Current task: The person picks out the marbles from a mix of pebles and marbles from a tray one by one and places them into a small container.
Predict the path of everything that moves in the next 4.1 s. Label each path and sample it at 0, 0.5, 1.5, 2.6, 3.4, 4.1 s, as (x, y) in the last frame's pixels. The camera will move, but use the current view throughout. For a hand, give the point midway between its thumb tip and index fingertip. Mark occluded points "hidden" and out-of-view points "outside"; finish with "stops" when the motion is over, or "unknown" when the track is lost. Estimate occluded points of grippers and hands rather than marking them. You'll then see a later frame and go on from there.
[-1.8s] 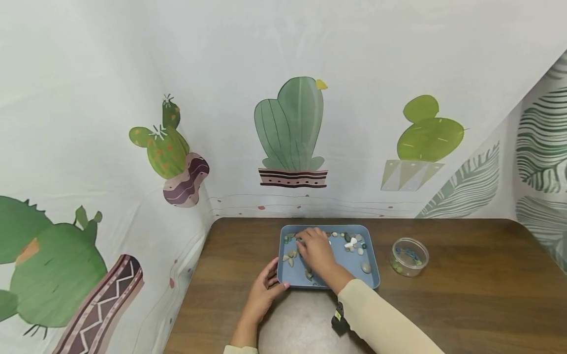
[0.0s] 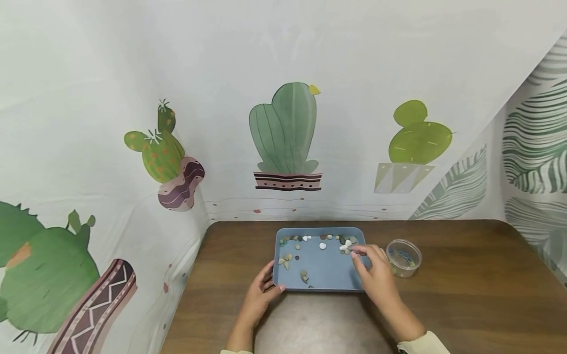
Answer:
blue glass marble: (352, 251) (385, 251) (409, 256) hidden hidden hidden
right hand: (356, 253) (389, 254) (413, 258) (409, 254) (384, 255) (354, 260)

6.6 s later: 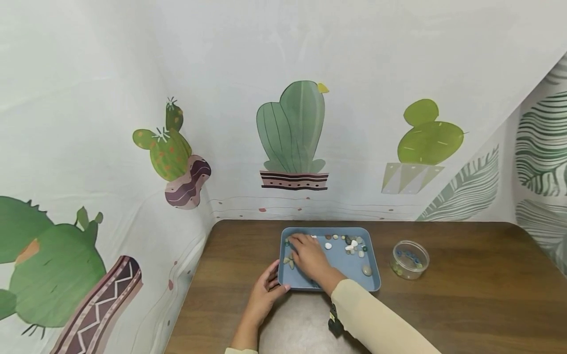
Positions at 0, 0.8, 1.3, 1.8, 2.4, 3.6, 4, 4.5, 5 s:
green glass marble: (287, 242) hidden hidden hidden hidden hidden hidden (301, 242) (314, 243)
right hand: (292, 246) (291, 247) (292, 248) (294, 246) (298, 246) (296, 246) (297, 244) (301, 243) (315, 245)

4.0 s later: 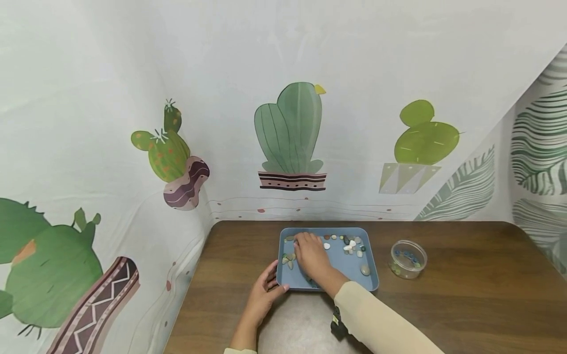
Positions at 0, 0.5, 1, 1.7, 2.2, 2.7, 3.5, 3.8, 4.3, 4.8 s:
green glass marble: hidden (299, 243) (313, 243) (348, 246) (384, 247) (408, 250) hidden hidden hidden hidden
right hand: (296, 244) (300, 244) (313, 246) (351, 248) (390, 248) (412, 253) (415, 252) (414, 252) (412, 252) (404, 254)

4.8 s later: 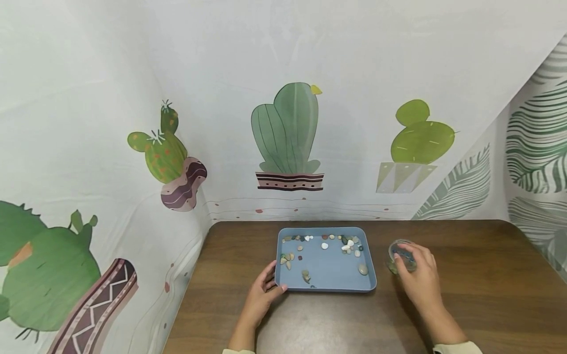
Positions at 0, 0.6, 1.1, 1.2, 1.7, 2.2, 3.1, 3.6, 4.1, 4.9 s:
right hand: (401, 253) (380, 259) (363, 261) (359, 262) (341, 265) (322, 266) (293, 262) (285, 258) stops

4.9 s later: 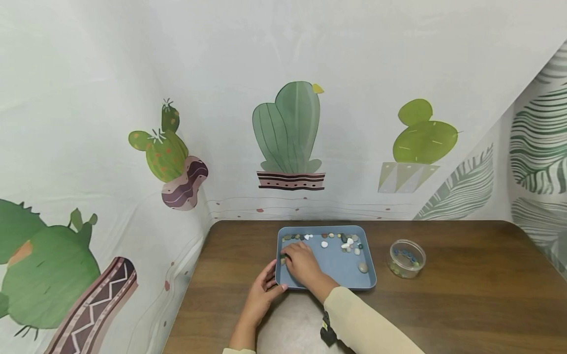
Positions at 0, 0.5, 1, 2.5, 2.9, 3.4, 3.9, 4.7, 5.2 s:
clear greenish glass marble: (283, 256) (284, 256) (284, 257) (288, 244) (299, 245) (315, 244) (344, 243) (405, 250) (409, 249)
right hand: (285, 256) (284, 258) (284, 259) (288, 247) (299, 247) (315, 246) (346, 245) (409, 252) (414, 251)

